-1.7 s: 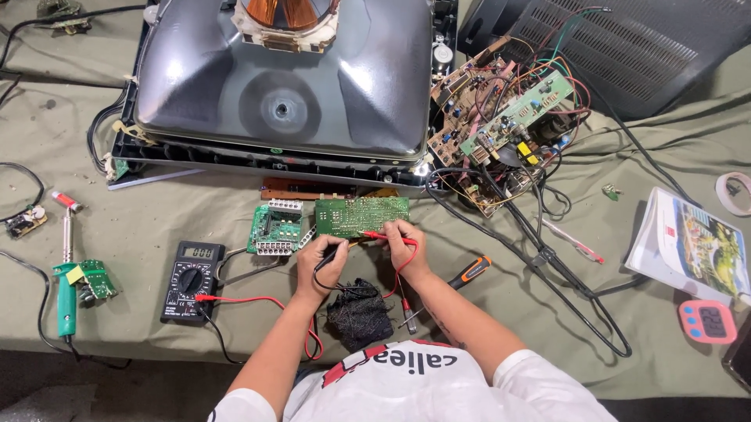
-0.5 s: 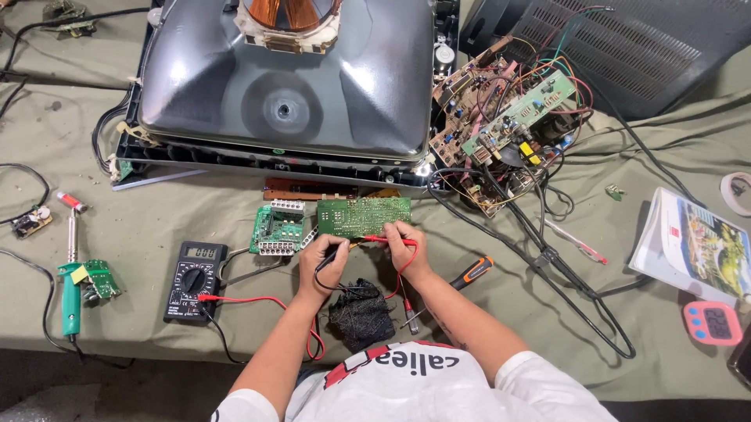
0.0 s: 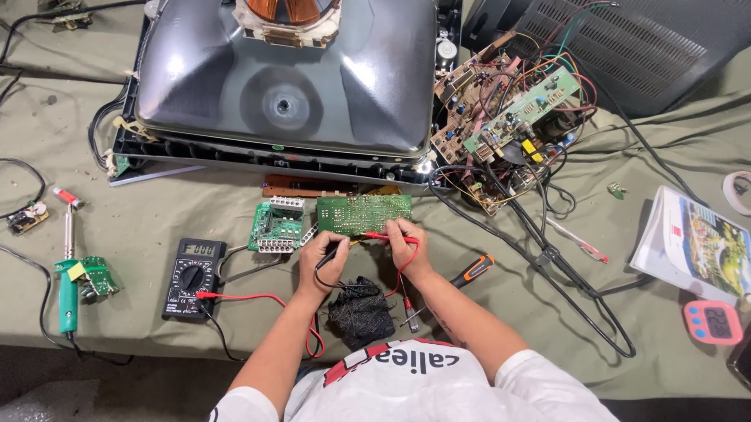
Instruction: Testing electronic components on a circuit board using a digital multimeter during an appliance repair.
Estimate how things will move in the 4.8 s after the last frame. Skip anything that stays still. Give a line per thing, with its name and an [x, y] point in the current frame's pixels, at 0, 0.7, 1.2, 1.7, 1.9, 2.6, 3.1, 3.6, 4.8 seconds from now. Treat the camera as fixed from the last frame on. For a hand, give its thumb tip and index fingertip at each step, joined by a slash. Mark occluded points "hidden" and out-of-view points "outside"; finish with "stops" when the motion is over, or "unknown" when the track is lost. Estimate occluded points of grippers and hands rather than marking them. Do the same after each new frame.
red multimeter probe: [387, 237] [406, 235] [410, 233] [406, 225] [403, 223] [397, 235] stops
black multimeter probe: [329, 257] [327, 255] [345, 231] [343, 244] [344, 245] [339, 250] stops
left hand: [346, 240]/[347, 243] [345, 238]/[343, 238] [354, 221]/[354, 219] [354, 232]/[354, 231] [357, 232]/[356, 233] [354, 235]/[353, 237] stops
right hand: [389, 221]/[382, 238] [411, 221]/[404, 234] [415, 222]/[405, 227] [407, 209]/[399, 219] [402, 209]/[397, 220] [396, 221]/[396, 234] stops

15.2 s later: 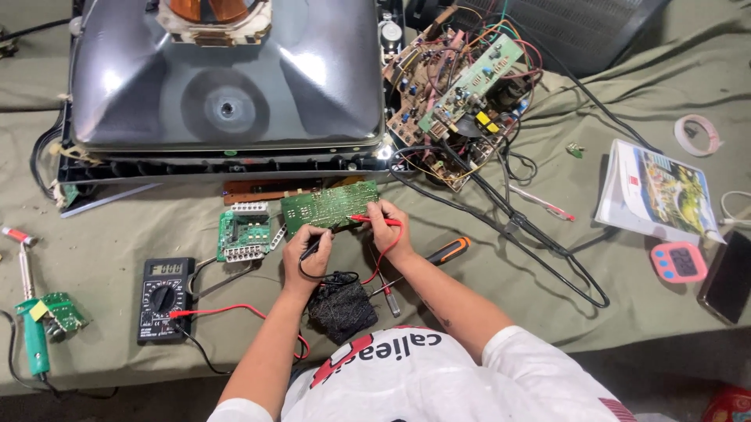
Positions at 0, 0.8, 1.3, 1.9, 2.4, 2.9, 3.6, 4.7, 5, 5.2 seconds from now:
red multimeter probe: [371, 220] [371, 222] [372, 221] [373, 218] [366, 219] [361, 219] [352, 215] stops
left hand: [326, 233]/[328, 235] [326, 233]/[327, 235] [328, 233]/[328, 236] [322, 231]/[322, 232] [321, 231]/[321, 231] [322, 229]/[321, 227] [317, 226]/[315, 223] stops
right hand: [371, 202]/[370, 222] [369, 204]/[369, 225] [373, 202]/[370, 222] [372, 204]/[369, 219] [358, 212]/[358, 213] [355, 216]/[354, 211] [351, 214]/[346, 205] [351, 216]/[343, 210] stops

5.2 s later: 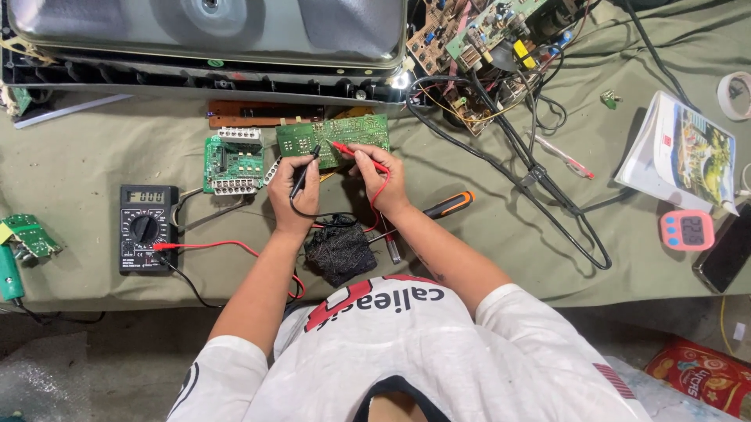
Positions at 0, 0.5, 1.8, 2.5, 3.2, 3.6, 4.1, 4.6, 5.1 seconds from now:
red multimeter probe: [356, 156] [359, 158] [367, 157] stops
left hand: [313, 160]/[311, 161] [319, 163]/[317, 162] [319, 162]/[316, 162] [322, 166]/[322, 165] stops
right hand: [357, 152]/[348, 145] [362, 151]/[353, 147] [369, 148]/[360, 146] [374, 148]/[363, 149] stops

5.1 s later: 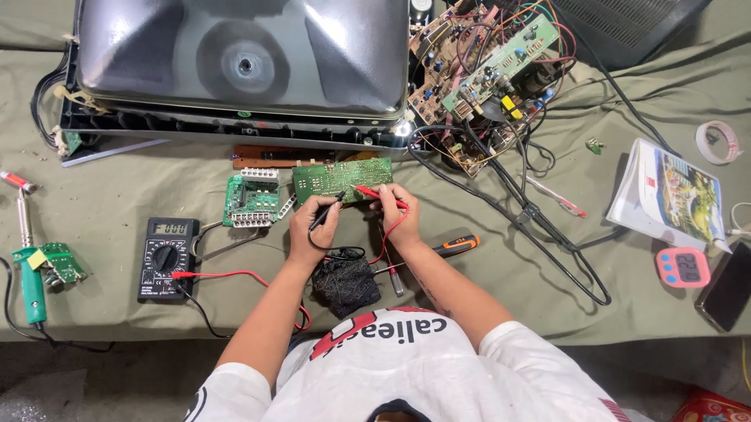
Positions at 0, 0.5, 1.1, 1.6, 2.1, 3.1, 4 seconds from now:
red multimeter probe: [377, 196] [377, 197] [377, 197] [378, 197] [379, 197] [379, 200] [410, 227]
right hand: [382, 186]/[372, 190] [381, 186]/[371, 192] [382, 186]/[372, 191] [383, 186]/[373, 191] [385, 186]/[374, 192] [386, 188]/[376, 195] [414, 248]/[415, 221]

